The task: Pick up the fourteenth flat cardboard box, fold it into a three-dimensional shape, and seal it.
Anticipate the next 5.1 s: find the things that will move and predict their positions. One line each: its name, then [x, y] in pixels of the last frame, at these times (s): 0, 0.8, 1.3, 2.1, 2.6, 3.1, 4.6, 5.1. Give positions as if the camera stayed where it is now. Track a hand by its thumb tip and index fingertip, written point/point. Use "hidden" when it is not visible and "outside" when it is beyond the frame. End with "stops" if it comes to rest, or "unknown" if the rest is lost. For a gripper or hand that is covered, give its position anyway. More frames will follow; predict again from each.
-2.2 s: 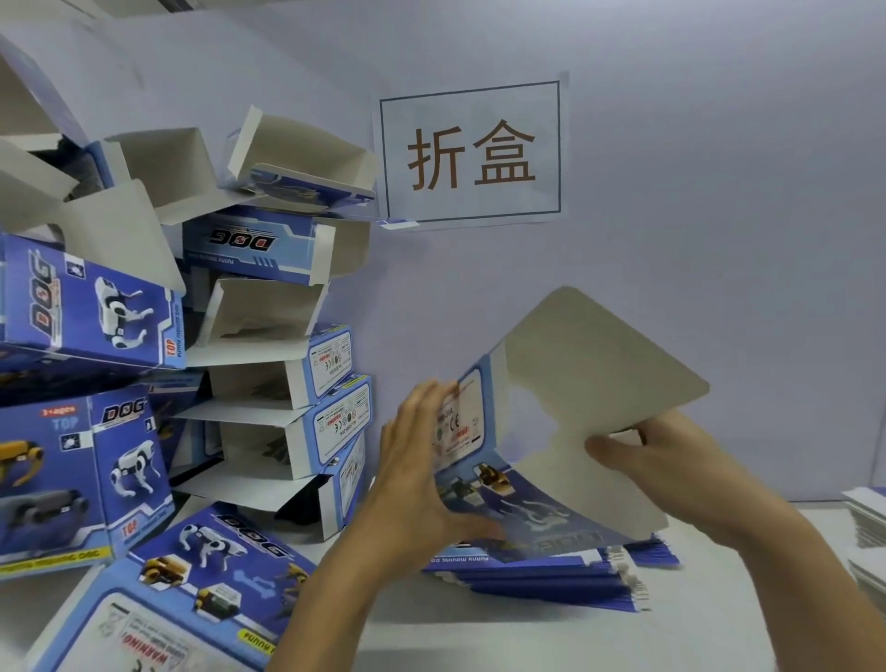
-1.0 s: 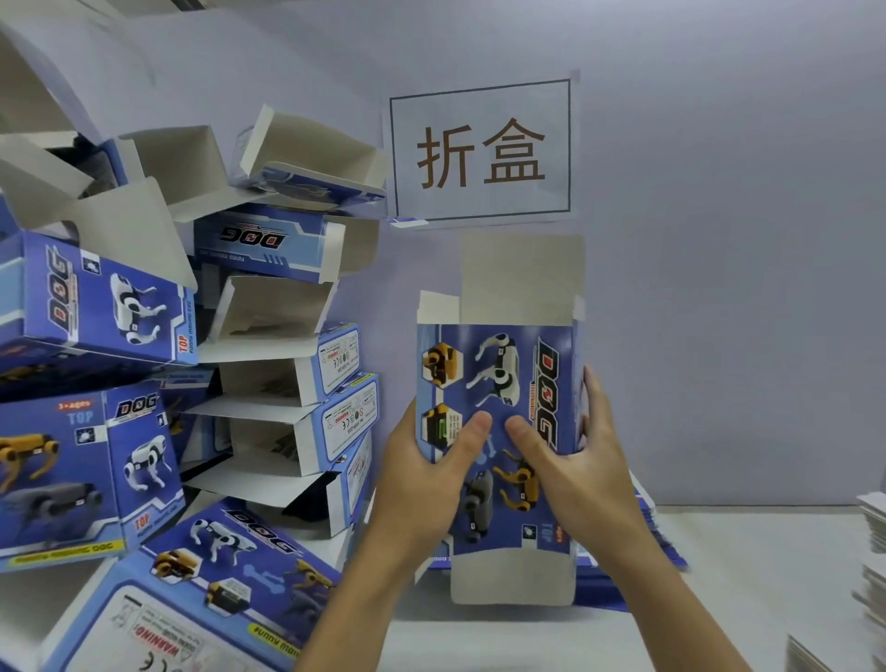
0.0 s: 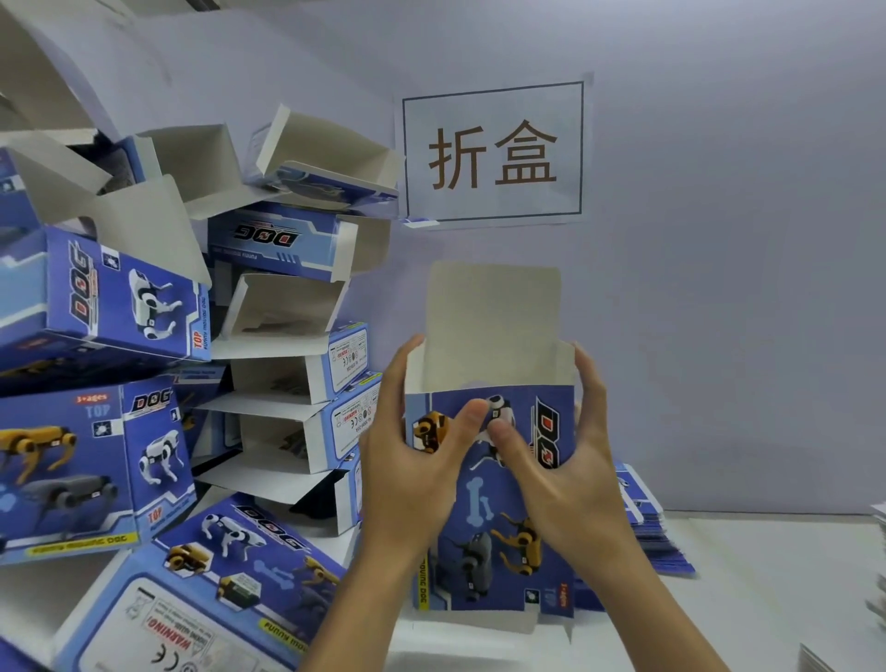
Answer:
blue robot dog cardboard box: [490, 485] [489, 495] [493, 511] [492, 522] [497, 515] [488, 517] [561, 571] [563, 578]
left hand: [483, 402]/[431, 338] [429, 375]/[442, 393] [430, 393]/[442, 412] [414, 406]/[415, 345] [389, 410]/[437, 408] [375, 390]/[383, 355] [464, 453]/[463, 446] [480, 467]/[474, 449]
right hand: [499, 424]/[573, 340] [496, 431]/[517, 383] [533, 389]/[525, 403] [520, 417]/[518, 367] [574, 394]/[534, 414] [522, 442]/[546, 347] unknown

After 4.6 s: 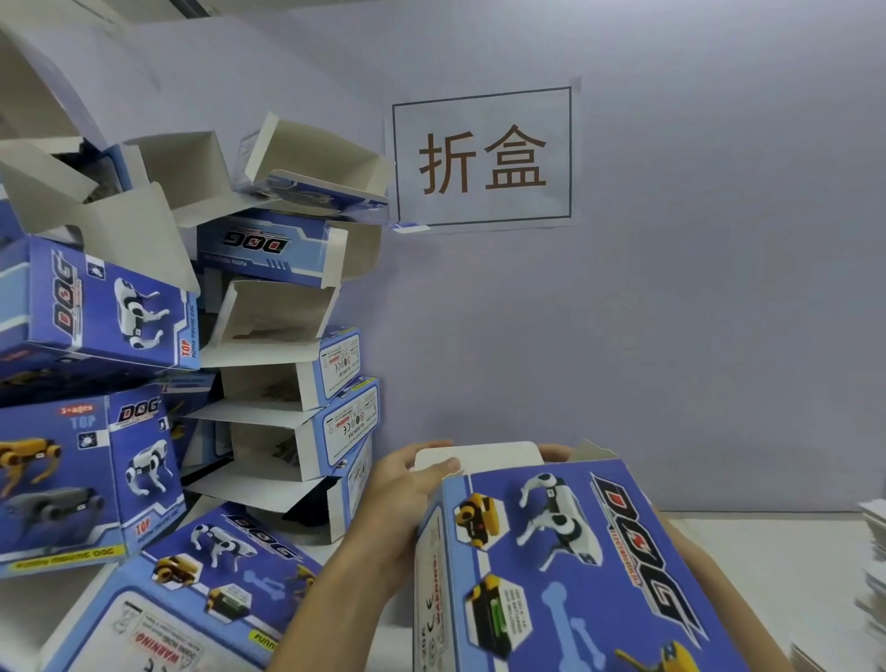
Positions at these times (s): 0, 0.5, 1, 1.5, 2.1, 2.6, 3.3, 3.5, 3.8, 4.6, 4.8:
blue robot dog cardboard box: [554, 575] [556, 583] [552, 590] [553, 555] [505, 483] [501, 523] [486, 517] stops
left hand: [456, 458]/[456, 451] [472, 472]/[467, 454] [464, 471]/[469, 460] [528, 436]/[526, 427] [482, 400]/[446, 355] [448, 399]/[446, 427] [402, 398]/[438, 398] [455, 414]/[444, 406] [453, 406]/[442, 403] [443, 421]/[477, 411] [431, 442]/[464, 421]

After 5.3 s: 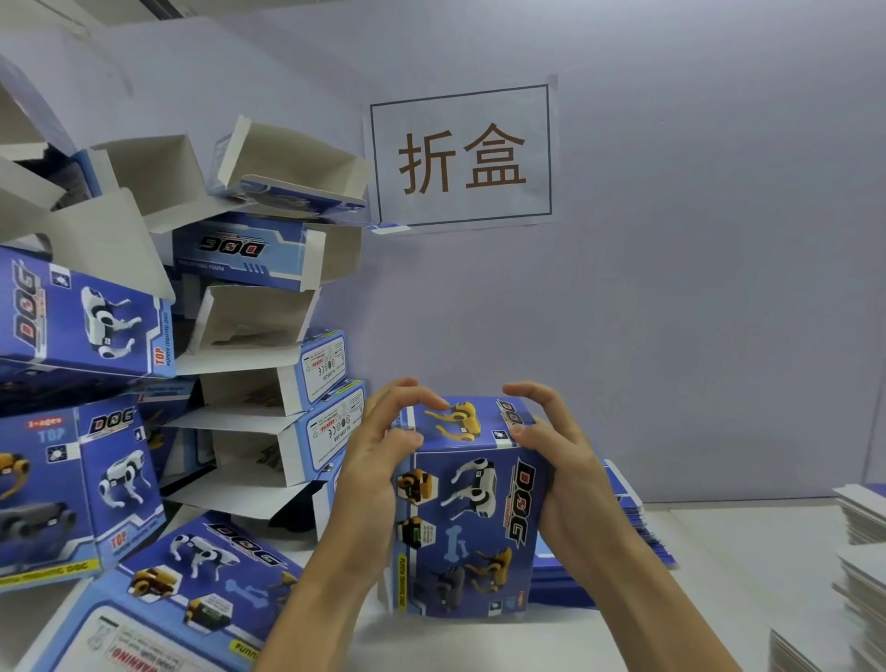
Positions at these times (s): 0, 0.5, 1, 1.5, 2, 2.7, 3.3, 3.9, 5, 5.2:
blue robot dog cardboard box: [468, 507] [465, 503] [428, 450] [414, 399] [487, 416] [466, 564] [479, 569] [481, 567] [489, 579] [486, 576]
left hand: [419, 432]/[444, 412] [464, 449]/[459, 432] [358, 388]/[350, 383] [314, 406]/[335, 428] [403, 429]/[404, 417] [394, 477]/[410, 482] [402, 468]/[402, 500] [404, 501]/[419, 520] [438, 462]/[442, 448] [431, 435]/[437, 408]
right hand: [506, 432]/[497, 397] [488, 441]/[488, 432] [541, 382]/[543, 368] [476, 425]/[472, 491] [522, 429]/[561, 369] [491, 515]/[496, 461] [528, 459]/[528, 492] [546, 506]/[530, 501] [525, 467]/[515, 467] [520, 422]/[511, 408]

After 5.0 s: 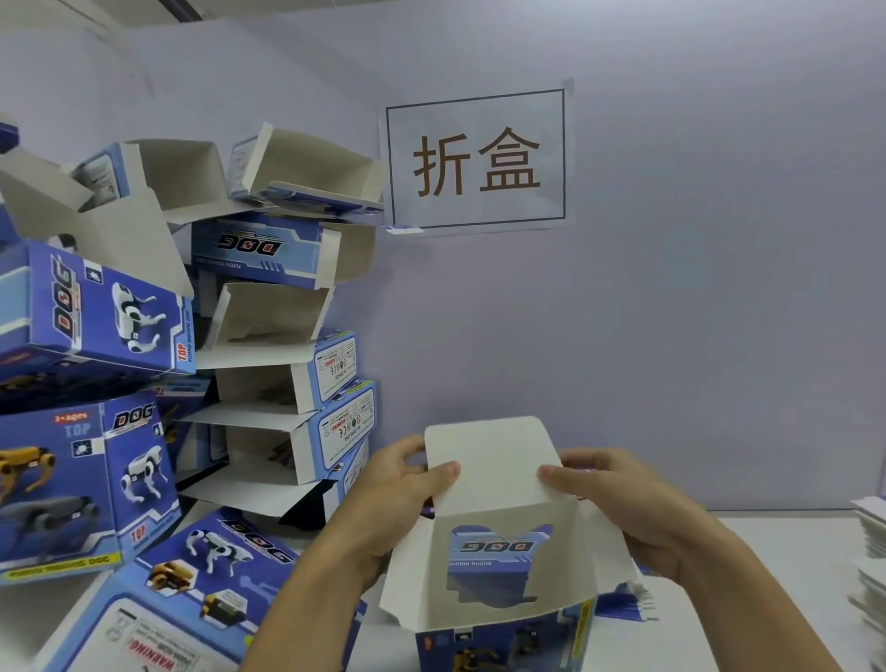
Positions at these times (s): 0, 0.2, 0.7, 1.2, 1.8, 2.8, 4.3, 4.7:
blue robot dog cardboard box: [501, 582] [500, 579] [511, 584] [503, 574] [460, 562] [499, 495] [497, 492] [507, 465]
left hand: [451, 464]/[455, 450] [445, 436]/[451, 410] [475, 428]/[477, 394] [452, 423]/[454, 392] [377, 408]/[372, 397] [451, 441]/[467, 431] [470, 541]/[454, 464] [471, 543]/[438, 442]
right hand: [537, 471]/[527, 470] [535, 426]/[526, 411] [533, 414]/[535, 393] [537, 425]/[536, 376] [508, 563]/[485, 458] [537, 434]/[527, 410] [525, 475]/[528, 409] [537, 530]/[530, 427]

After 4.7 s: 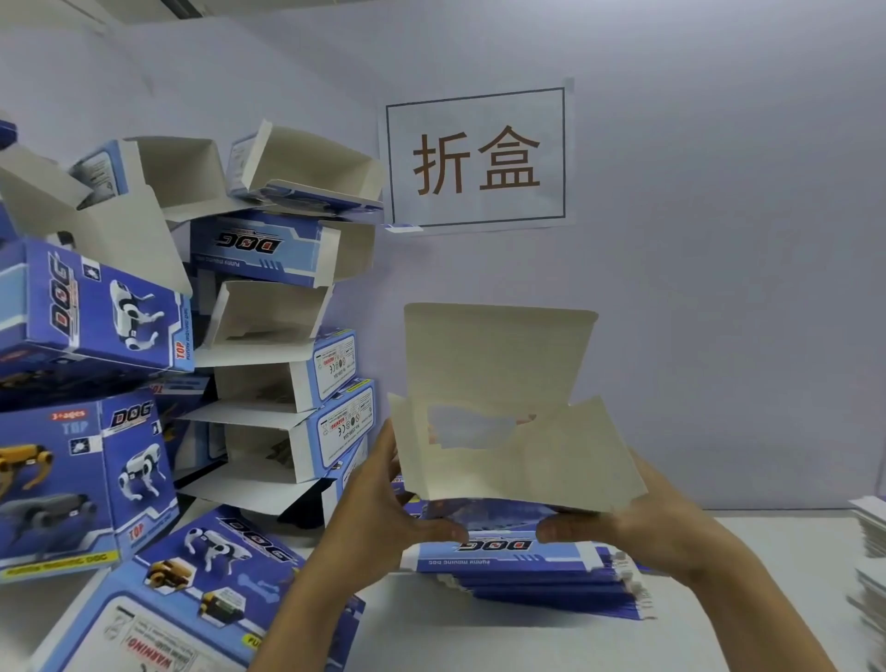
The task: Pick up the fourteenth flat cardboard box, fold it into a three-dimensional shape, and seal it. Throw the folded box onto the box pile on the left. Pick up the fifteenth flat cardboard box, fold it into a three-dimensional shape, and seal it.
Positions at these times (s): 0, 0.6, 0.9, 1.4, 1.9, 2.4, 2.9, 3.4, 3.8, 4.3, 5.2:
blue robot dog cardboard box: [505, 464] [545, 450] [526, 423] [662, 363] hidden hidden hidden hidden hidden hidden hidden
blue robot dog cardboard box: [496, 543] [496, 543] [496, 543] [496, 543] [496, 543] [496, 543] [493, 517] [502, 484] [526, 387] [518, 440] [480, 407]
left hand: [469, 542]/[437, 440] [458, 552]/[450, 436] [450, 519]/[428, 421] [520, 361]/[535, 351] [505, 375]/[493, 348] [456, 565]/[460, 521] [460, 563]/[462, 524] [451, 512]/[428, 469] [443, 464]/[410, 431] [454, 445]/[451, 430] [494, 437]/[429, 381]
right hand: [535, 529]/[529, 426] [585, 527]/[558, 464] [614, 494]/[571, 415] [611, 510]/[593, 504] [595, 541]/[575, 526] [513, 564]/[513, 516] [513, 561]/[509, 528] [568, 516]/[551, 489] [607, 427]/[591, 432] [625, 409]/[630, 385] [501, 418]/[492, 452]

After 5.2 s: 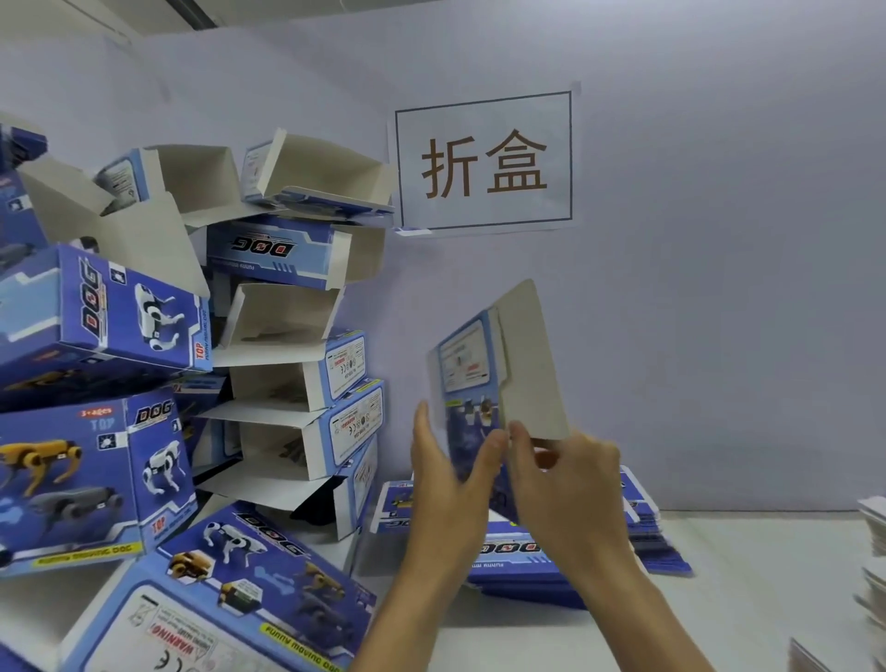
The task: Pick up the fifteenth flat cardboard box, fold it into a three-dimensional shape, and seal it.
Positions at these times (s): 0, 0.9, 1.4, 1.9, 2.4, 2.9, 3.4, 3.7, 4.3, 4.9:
blue robot dog cardboard box: [491, 402] [409, 449] [398, 459] [542, 467] [537, 461] [467, 448] [482, 433] [487, 443] [523, 471] [483, 507]
left hand: [502, 435]/[438, 381] [402, 448]/[375, 393] [388, 448]/[369, 402] [537, 523]/[495, 407] [541, 535]/[499, 425] [475, 455]/[433, 402] [483, 444]/[425, 371] [489, 431]/[453, 390] [518, 450]/[464, 389] [457, 408]/[415, 368]
right hand: [509, 417]/[500, 450] [443, 473]/[434, 488] [423, 490]/[425, 456] [611, 447]/[619, 476] [606, 427]/[604, 464] [513, 459]/[525, 386] [495, 459]/[505, 428] [506, 453]/[513, 425] [547, 423]/[564, 384] [492, 459]/[530, 381]

